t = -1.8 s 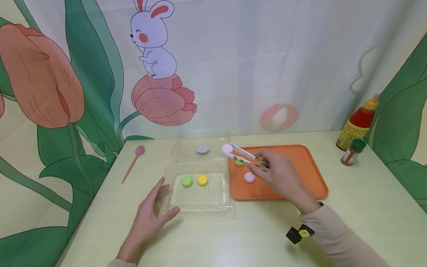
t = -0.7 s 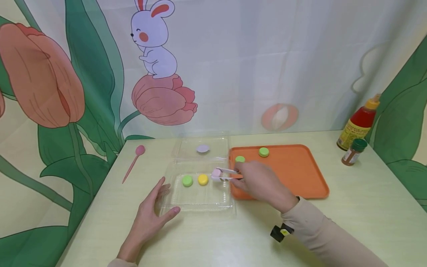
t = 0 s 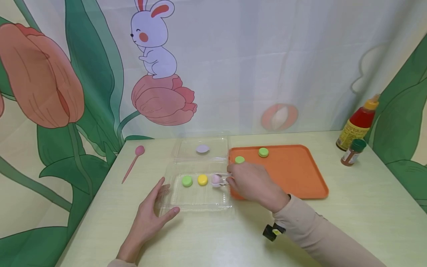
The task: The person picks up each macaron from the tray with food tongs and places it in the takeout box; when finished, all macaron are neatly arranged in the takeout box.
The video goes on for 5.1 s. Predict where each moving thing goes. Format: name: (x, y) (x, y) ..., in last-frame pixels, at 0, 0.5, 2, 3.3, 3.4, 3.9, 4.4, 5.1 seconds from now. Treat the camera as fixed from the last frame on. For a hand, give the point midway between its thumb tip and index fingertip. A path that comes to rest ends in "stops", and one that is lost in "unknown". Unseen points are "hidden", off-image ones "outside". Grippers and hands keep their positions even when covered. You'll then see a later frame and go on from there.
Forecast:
white food tongs: (224, 180) (223, 179) (266, 153) (262, 175) (262, 176) (263, 177) (263, 177) (259, 178)
right hand: (231, 177) (235, 175) (274, 158) (265, 172) (265, 173) (267, 174) (271, 177) (271, 178)

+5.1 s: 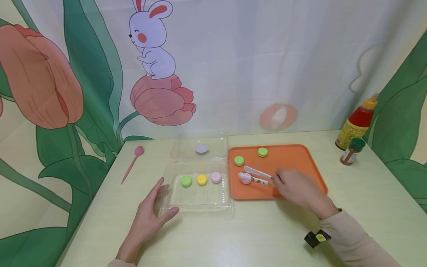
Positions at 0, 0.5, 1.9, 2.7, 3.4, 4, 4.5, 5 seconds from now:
white food tongs: (258, 177) (259, 178) (258, 181) (258, 180) (257, 166) (222, 168) (201, 176) (198, 190)
pink macaron: (246, 179) (244, 181) (244, 179) (244, 176) (242, 159) (206, 162) (185, 173) (182, 190)
right hand: (270, 178) (266, 172) (258, 178) (259, 180) (258, 169) (227, 170) (207, 175) (202, 188)

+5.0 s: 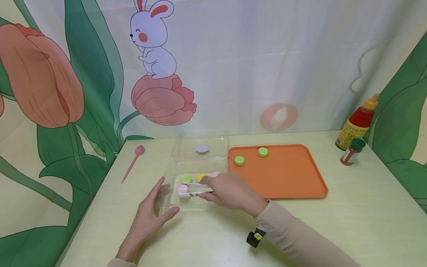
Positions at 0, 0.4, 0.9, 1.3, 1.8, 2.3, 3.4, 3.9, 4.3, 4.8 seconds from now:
white food tongs: (198, 190) (198, 194) (198, 192) (195, 192) (198, 192) (198, 190) (229, 162) (257, 146) (278, 137) (283, 138)
right hand: (203, 188) (202, 191) (205, 191) (203, 190) (206, 185) (205, 184) (231, 164) (257, 150) (274, 141) (279, 139)

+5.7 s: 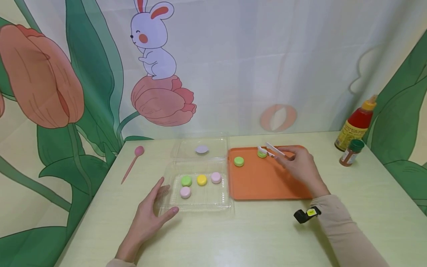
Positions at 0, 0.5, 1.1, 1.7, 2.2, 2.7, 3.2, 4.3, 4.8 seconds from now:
white food tongs: (275, 152) (270, 152) (268, 157) (276, 156) (278, 155) (276, 155) (268, 147) (229, 157) (216, 176)
green macaron: (262, 154) (262, 154) (262, 153) (266, 152) (269, 151) (267, 150) (257, 141) (215, 153) (201, 175)
right hand: (270, 151) (269, 153) (269, 159) (275, 160) (279, 160) (279, 159) (272, 153) (238, 166) (227, 179)

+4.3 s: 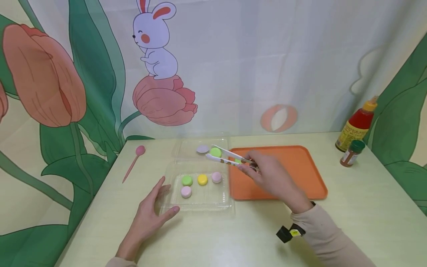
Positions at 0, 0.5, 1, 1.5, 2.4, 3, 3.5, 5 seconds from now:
white food tongs: (230, 157) (217, 176) (212, 190) (211, 193) (214, 187) (215, 180) (250, 136) (253, 154)
green macaron: (216, 153) (202, 175) (200, 192) (200, 196) (202, 191) stops
right hand: (239, 165) (228, 179) (222, 187) (221, 180) (229, 180) (233, 174) (259, 147) (254, 155)

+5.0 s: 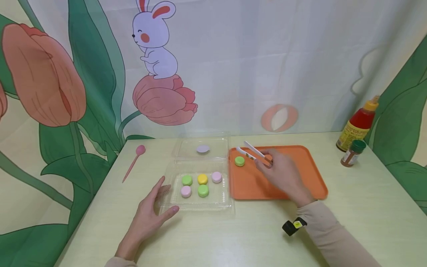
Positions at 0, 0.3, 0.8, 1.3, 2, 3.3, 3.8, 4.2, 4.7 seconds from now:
white food tongs: (254, 154) (248, 158) (248, 158) (247, 164) (251, 164) (251, 154) (241, 157) (233, 168) (227, 180)
green macaron: (240, 161) (240, 161) (240, 161) (240, 160) (242, 160) (240, 148) (228, 151) (218, 162) (215, 178)
right hand: (254, 155) (252, 155) (253, 160) (251, 163) (253, 167) (253, 157) (243, 163) (236, 173) (232, 182)

